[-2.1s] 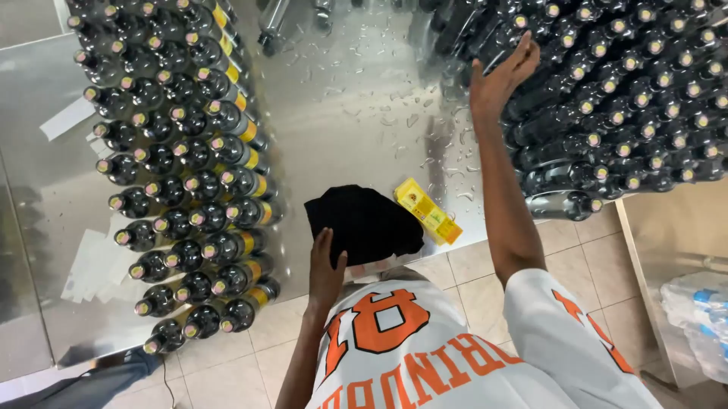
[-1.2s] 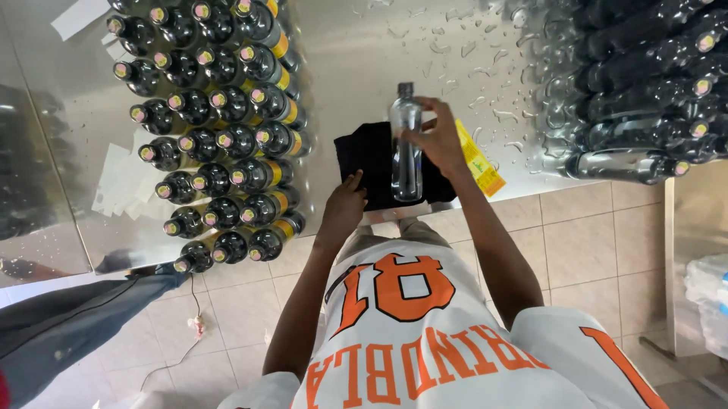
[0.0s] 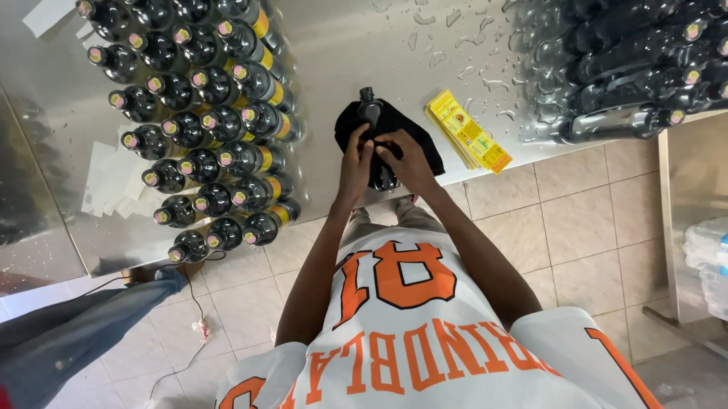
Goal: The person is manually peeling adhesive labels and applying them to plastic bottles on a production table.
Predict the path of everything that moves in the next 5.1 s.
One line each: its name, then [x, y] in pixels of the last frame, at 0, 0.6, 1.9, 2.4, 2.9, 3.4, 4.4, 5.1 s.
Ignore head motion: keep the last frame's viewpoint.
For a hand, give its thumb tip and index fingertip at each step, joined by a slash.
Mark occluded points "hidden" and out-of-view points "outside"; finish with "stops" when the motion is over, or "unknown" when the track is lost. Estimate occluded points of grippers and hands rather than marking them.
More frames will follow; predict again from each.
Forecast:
yellow adhesive label: [469, 132] [469, 132] [469, 132] [468, 127] [467, 129] [477, 145] [458, 122] [472, 130]
left hand: [369, 139]/[368, 121] [349, 159]/[342, 135] [359, 160]/[360, 139] [374, 149]/[382, 132] [403, 145]/[413, 130] [458, 126]/[457, 111] [411, 105]/[414, 86] [423, 133]/[436, 129]
right hand: [375, 146]/[374, 138] [370, 157]/[396, 119] [406, 136]/[415, 121] [453, 137]/[456, 133] [445, 130]/[446, 132] [484, 130]/[485, 113] [494, 144]/[493, 141] [505, 127]/[496, 127]

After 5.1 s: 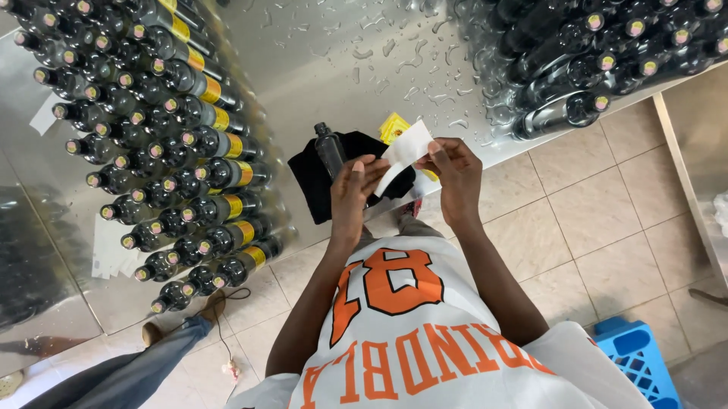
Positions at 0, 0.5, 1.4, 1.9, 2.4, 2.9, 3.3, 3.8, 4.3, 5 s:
yellow adhesive label: [404, 152] [375, 189] [374, 150] [363, 171] [333, 183] [345, 177] [344, 168] [343, 168] [343, 168] [334, 164]
white backing paper strip: hidden hidden [116, 255] [110, 240] [110, 240] [110, 240] hidden hidden hidden hidden
left hand: [359, 163]/[375, 156] [365, 177]/[378, 161] [82, 293]/[81, 278] [216, 258]/[235, 249] [317, 195]/[313, 182] [328, 179]/[329, 183] [329, 169]/[331, 177] [328, 170]/[330, 179] [328, 168]/[329, 178] [321, 163]/[321, 169]
right hand: [432, 145]/[427, 145] [376, 183]/[372, 174] [392, 152]/[394, 149] [382, 174]/[376, 167] [342, 219]/[343, 209] [354, 168]/[364, 169] [351, 160]/[360, 160] [351, 159]/[359, 159] [350, 161]/[359, 160] [357, 170]/[364, 151]

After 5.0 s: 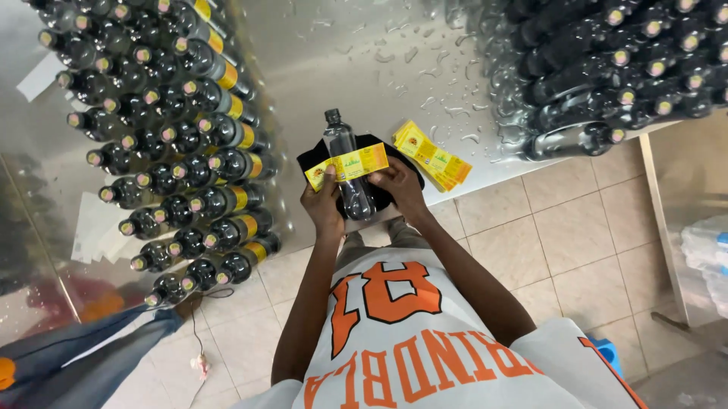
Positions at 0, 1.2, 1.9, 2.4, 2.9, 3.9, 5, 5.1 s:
clear plastic bottle with black cap: [347, 166] [375, 164] [367, 163] [380, 158] [386, 156] [365, 163] [276, 200] [266, 195]
yellow adhesive label: [347, 166] [391, 191] [380, 178] [393, 175] [396, 175] [374, 169] [281, 202] [273, 194]
left hand: [334, 164]/[332, 170] [355, 166]/[372, 149] [375, 176]/[354, 144] [396, 178]/[372, 141] [411, 181]/[381, 142] [406, 168]/[371, 137] [313, 242]/[278, 222] [310, 241]/[287, 222]
right hand: [370, 175]/[377, 156] [358, 212]/[392, 162] [372, 216]/[375, 183] [381, 206]/[405, 170] [394, 195]/[421, 162] [388, 189]/[407, 166] [289, 210]/[282, 181] [281, 207]/[273, 178]

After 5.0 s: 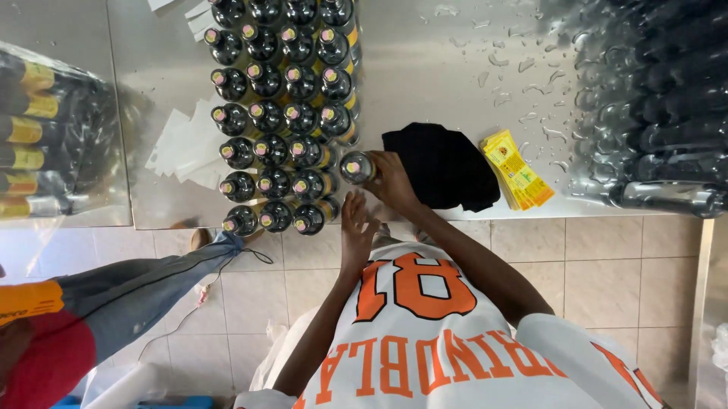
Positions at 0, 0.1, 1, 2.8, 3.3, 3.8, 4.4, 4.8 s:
clear plastic bottle with black cap: [361, 169] [351, 162] [336, 155] stops
clear plastic bottle with black cap: hidden hidden hidden [420, 166] [412, 147] [422, 165] [428, 162] [435, 164]
yellow adhesive label: [366, 173] [360, 163] [347, 158] stops
left hand: [379, 220]/[350, 192] [373, 219]/[354, 194] [407, 183]/[409, 170] unknown
right hand: [360, 183]/[364, 154] [352, 178]/[355, 148] [607, 38]/outside [413, 151]/[445, 129] [409, 172]/[433, 151] [408, 183]/[435, 160] [407, 187]/[436, 160] [414, 190]/[434, 160]

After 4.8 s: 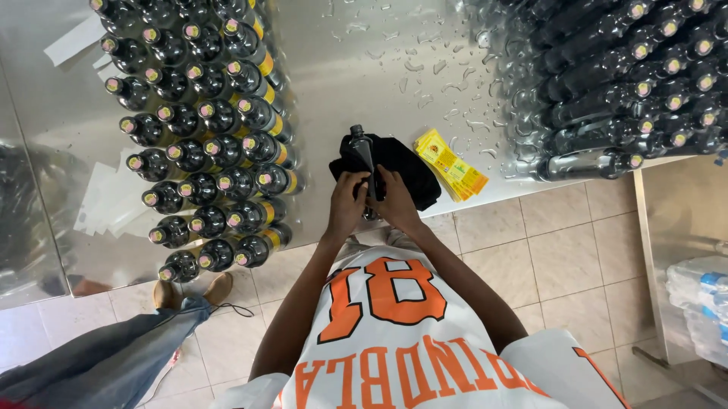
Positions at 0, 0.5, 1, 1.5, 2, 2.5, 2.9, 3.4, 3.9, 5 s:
yellow adhesive label: [450, 165] [450, 165] [450, 161] [439, 173] [443, 179] [446, 176] [432, 163] [459, 157] [428, 181] [362, 175]
left hand: [364, 184]/[369, 175] [341, 196]/[340, 180] [355, 190]/[357, 174] [421, 163]/[417, 147] [436, 170]/[435, 158] [424, 156]/[433, 145] [414, 138]/[406, 112] [419, 167]/[428, 156] [417, 175]/[428, 165] [325, 176]/[342, 151]
right hand: [365, 198]/[380, 166] [376, 196]/[387, 171] [429, 170]/[433, 165] [451, 166]/[451, 152] [438, 176]/[443, 170] [472, 157]/[470, 156] [477, 166]/[477, 156] [488, 152]/[484, 146] [435, 177]/[428, 169] [385, 191]/[378, 188]

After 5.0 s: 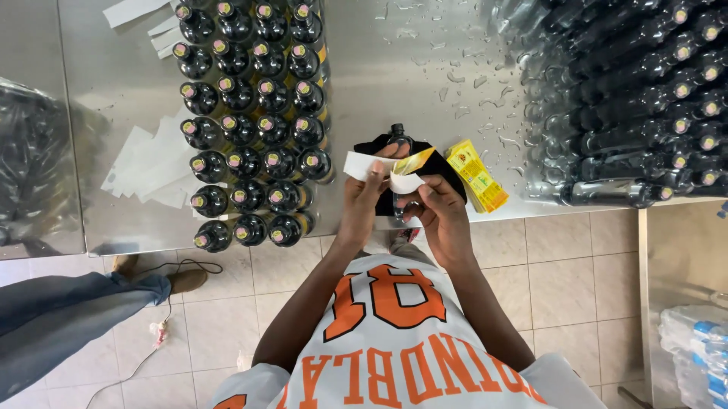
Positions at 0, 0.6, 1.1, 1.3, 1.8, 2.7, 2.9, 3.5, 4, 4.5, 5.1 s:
yellow adhesive label: [407, 169] [468, 148] [451, 159] [442, 167] [491, 163] [428, 171] [422, 178] [375, 191] [388, 186] [412, 183] [411, 169]
white backing paper strip: [366, 167] [118, 157] [144, 145] [144, 145] [144, 145] [144, 145] [144, 145] hidden hidden hidden hidden
narrow white backing paper strip: hidden [403, 146] [383, 174] [386, 176] [214, 134] hidden hidden hidden hidden hidden hidden
left hand: [377, 164]/[392, 143] [89, 167]/[95, 147] [211, 199]/[226, 183] [386, 198]/[364, 153] [200, 161]/[197, 139] [421, 203]/[418, 173] [413, 202]/[406, 180] [364, 193]/[355, 190] [381, 188]/[372, 190] [402, 185]/[394, 189] [405, 167]/[398, 176]
right hand: [426, 188]/[418, 184] [495, 166]/[486, 163] [480, 171]/[472, 169] [472, 175]/[464, 173] [536, 169]/[527, 159] [444, 181]/[442, 173] [415, 184]/[411, 174] [398, 186]/[414, 157] [397, 192]/[415, 161] [422, 183]/[426, 184] [419, 166]/[424, 167]

